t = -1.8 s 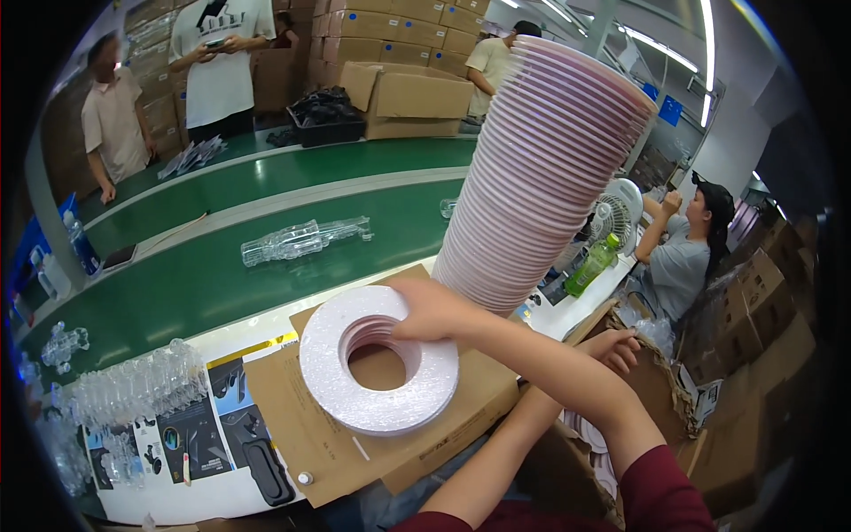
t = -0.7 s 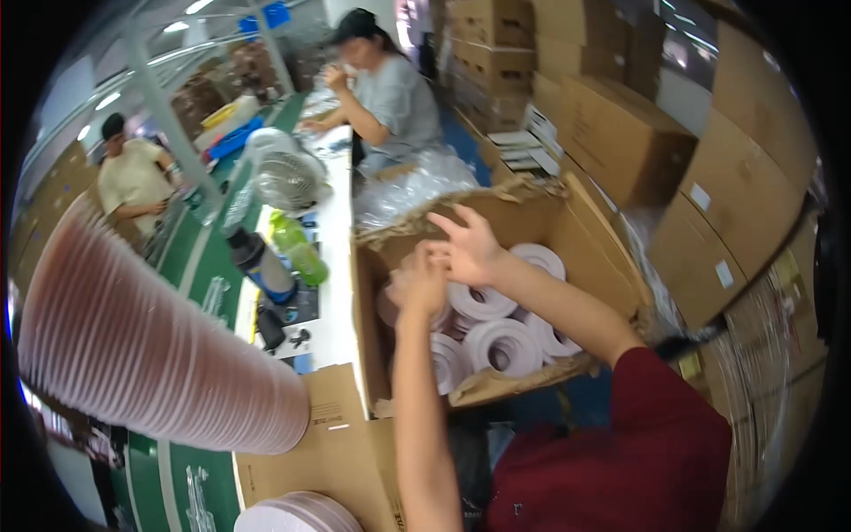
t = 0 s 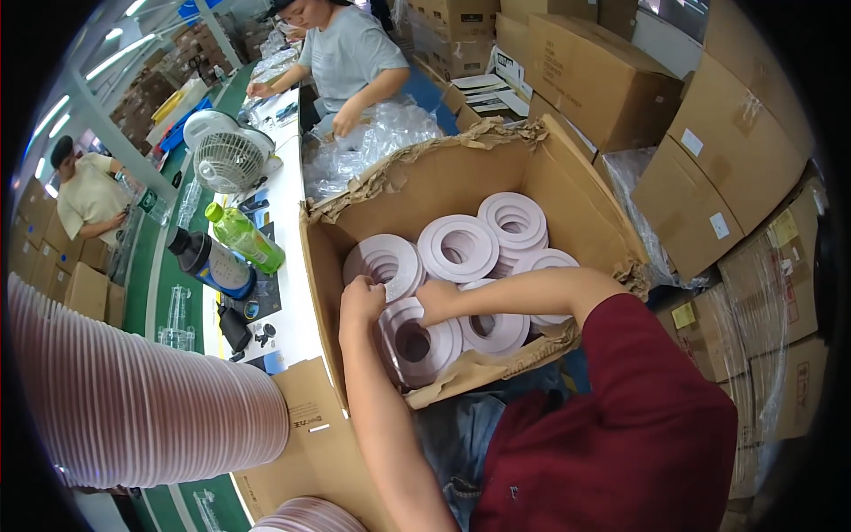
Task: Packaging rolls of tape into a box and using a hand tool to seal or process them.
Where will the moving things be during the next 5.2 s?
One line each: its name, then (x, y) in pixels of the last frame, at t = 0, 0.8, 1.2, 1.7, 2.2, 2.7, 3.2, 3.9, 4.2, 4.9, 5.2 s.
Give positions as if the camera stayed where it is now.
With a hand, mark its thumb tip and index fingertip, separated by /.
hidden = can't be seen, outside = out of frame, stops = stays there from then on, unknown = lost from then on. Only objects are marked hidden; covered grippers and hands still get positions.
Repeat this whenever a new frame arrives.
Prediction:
white glitter ring: (414, 338) (432, 263) (428, 261) (394, 264) (391, 274) (388, 266) (403, 269) (425, 240) (418, 248) (399, 259) (399, 269)
white glitter ring: (418, 338) (438, 260) (442, 250) (453, 201) (454, 190) (456, 201) (445, 200) (457, 196) (458, 198) (434, 221) (450, 184)
left hand: (379, 284)/(370, 282) (411, 238)/(431, 255) (439, 260)/(422, 249) (369, 254)/(382, 250) (398, 262)/(379, 241) (392, 262)/(374, 237) (402, 271)/(387, 237) (389, 253)/(401, 243) (413, 253)/(410, 251) (400, 263)/(391, 266) (403, 266)/(390, 269)
right hand: (425, 325)/(431, 307) (426, 255)/(424, 245) (439, 232)/(433, 232) (462, 208)/(462, 202) (464, 196)/(459, 198) (453, 207)/(451, 203) (443, 227)/(446, 207) (441, 227)/(457, 208) (445, 220)/(458, 208) (455, 226)/(447, 222) (462, 214)/(455, 209)

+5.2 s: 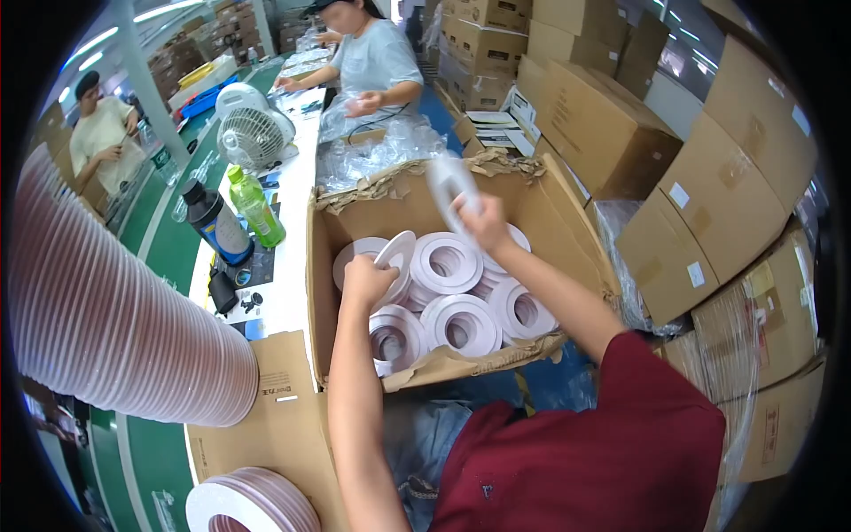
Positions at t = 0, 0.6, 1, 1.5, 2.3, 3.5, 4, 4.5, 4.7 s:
white glitter ring: (392, 266) (395, 262) (395, 277) (396, 254) (407, 239) (421, 241) outside hidden hidden
white glitter ring: (455, 197) (442, 197) (484, 186) (457, 218) (446, 257) (424, 243) outside hidden hidden
left hand: (397, 263)/(384, 265) (400, 270)/(382, 270) (399, 275)/(385, 277) (396, 275)/(382, 276) (393, 251)/(391, 246) (392, 235)/(403, 241) (367, 220)/(402, 224) (387, 227)/(404, 228) (394, 231)/(407, 231)
right hand: (460, 226)/(454, 220) (474, 225)/(466, 221) (471, 223)/(462, 217) (462, 238)/(457, 238) (439, 255)/(447, 261) (434, 237)/(451, 195) outside unknown

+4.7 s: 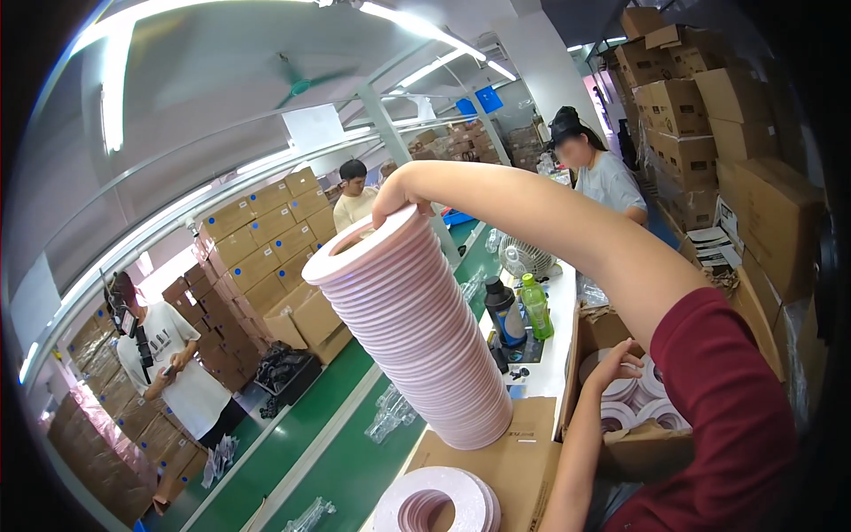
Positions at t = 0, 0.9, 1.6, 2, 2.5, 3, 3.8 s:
white glitter ring: hidden (710, 393) (710, 393) (710, 392) (669, 311) (650, 331) (648, 342)
white glitter ring: hidden hidden (712, 418) (713, 416) (671, 336) (650, 356) (667, 324)
left hand: (627, 338)/(635, 342) (602, 319)/(614, 329) (619, 384)/(612, 378) (621, 384)/(614, 380) (652, 360)/(651, 356) (635, 356)/(634, 358) (619, 335)/(618, 343)
right hand: (373, 235)/(378, 222) (626, 342)/(629, 343) (693, 407)/(705, 414) (697, 395)/(708, 403) (666, 337)/(671, 349) (654, 344)/(652, 357) (681, 322)/(666, 329)

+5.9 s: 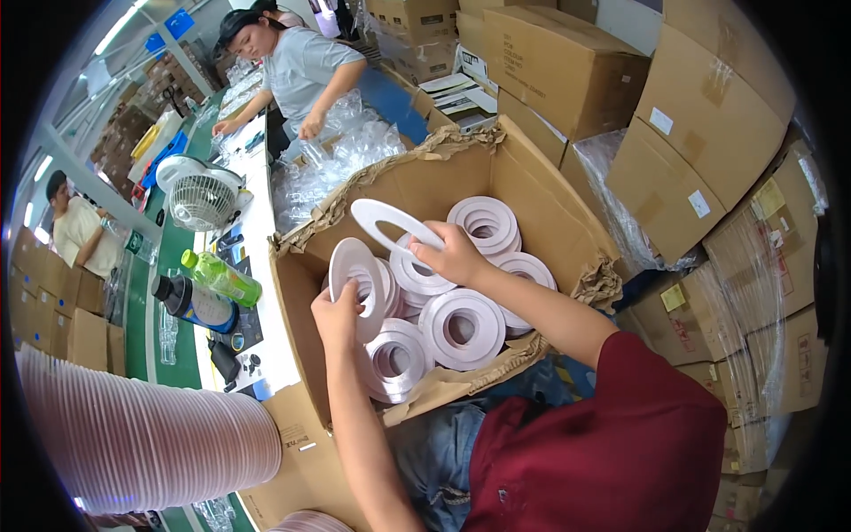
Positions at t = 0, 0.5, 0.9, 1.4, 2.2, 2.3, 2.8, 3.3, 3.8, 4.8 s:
white glitter ring: (356, 289) (360, 280) (361, 289) (356, 280) (317, 253) (361, 287) (368, 274) (305, 289) (350, 287) outside
white glitter ring: (398, 230) (393, 196) (403, 218) (418, 203) (423, 274) (421, 277) (422, 274) (402, 231) (352, 291) outside
left hand: (355, 281)/(357, 286) (363, 283)/(363, 286) (370, 291)/(364, 293) (370, 288)/(360, 291) (355, 277)/(342, 271) (375, 284)/(366, 278) (378, 289)/(366, 287) (299, 278)/(310, 279) (273, 299)/(325, 281) outside
right hand: (416, 248)/(416, 247) (417, 223)/(427, 223) (424, 222)/(432, 224) (432, 245)/(437, 241) (431, 279)/(429, 271) (424, 276)/(421, 268) (421, 275)/(421, 268) (424, 223)/(416, 202) (365, 248)/(350, 201) outside

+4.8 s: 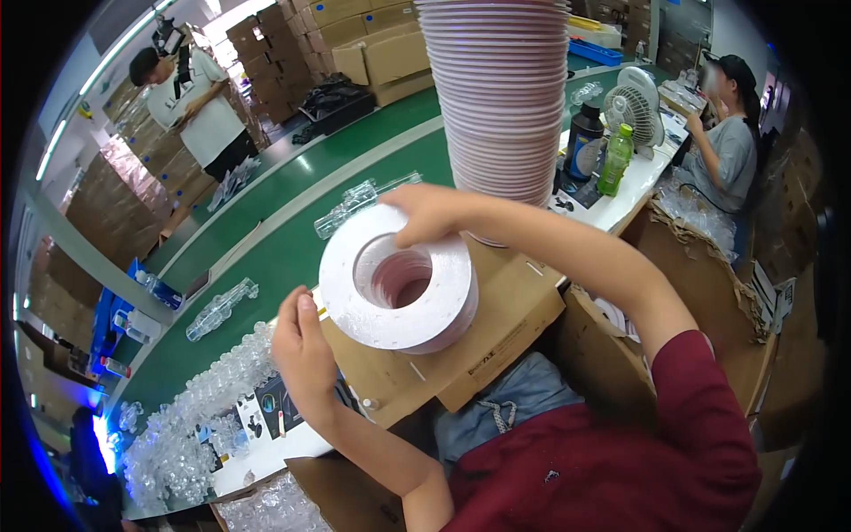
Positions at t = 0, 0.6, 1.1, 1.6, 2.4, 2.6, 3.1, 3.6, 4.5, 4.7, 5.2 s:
white glitter ring: (395, 277) (410, 278) (410, 278) (410, 278) (410, 278) (410, 278) (410, 278) (410, 278) (407, 278) (410, 272) (413, 271)
white glitter ring: (398, 281) (420, 274) stops
black glue squeeze bottle: (554, 178) (554, 178) (554, 178) (547, 173) (607, 110) (507, 79) (425, 142) (450, 156) (398, 173) (407, 173) (401, 181)
left hand: (307, 297)/(307, 289) (386, 404)/(356, 381) (373, 386)/(360, 387) (323, 353)/(310, 354) (385, 289)/(366, 238) (381, 282)/(367, 240) (360, 276)/(339, 237) (368, 256)/(357, 227) (369, 270)/(353, 253) (376, 262)/(358, 241) (378, 256)/(362, 249)
right hand: (406, 242)/(384, 210) (473, 252)/(458, 222) (569, 216)/(567, 212) (537, 188)/(552, 192) (630, 136)/(604, 115) (538, 84)/(522, 81) (448, 137)/(425, 125) (471, 116)/(425, 133) (400, 198)/(374, 182) (412, 205)/(391, 189) (403, 209)/(379, 193)

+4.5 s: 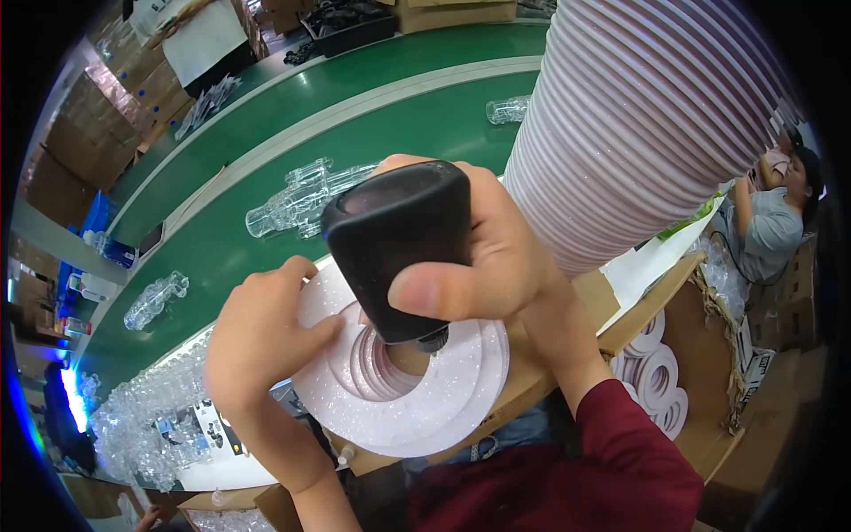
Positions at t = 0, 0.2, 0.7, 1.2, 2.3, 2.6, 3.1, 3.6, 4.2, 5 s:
white glitter ring: (388, 351) (395, 351) (400, 350) (413, 348) (409, 336) (411, 335) (415, 330) (419, 330) (415, 323) (415, 318)
black glue squeeze bottle: (402, 253) (424, 267) (406, 267) (393, 244) (382, 325) (380, 325) (390, 320) (394, 320) (480, 285) (526, 343)
left hand: (335, 318)/(314, 279) (345, 310)/(322, 266) (348, 303)/(325, 282) (373, 291)/(350, 281) (354, 292)/(332, 284) (359, 293)/(337, 285) (366, 292)/(342, 279) (374, 292)/(352, 275) (352, 295)/(319, 286) (352, 289)/(325, 277)
right hand: (398, 308)/(347, 228) (419, 326)/(379, 264) (399, 329)/(353, 262) (357, 269)/(348, 208) (378, 372)/(337, 304) (374, 369)/(332, 302) (384, 363)/(341, 303) (388, 362)/(345, 310) (442, 321)/(404, 256) (560, 307)/(468, 336)

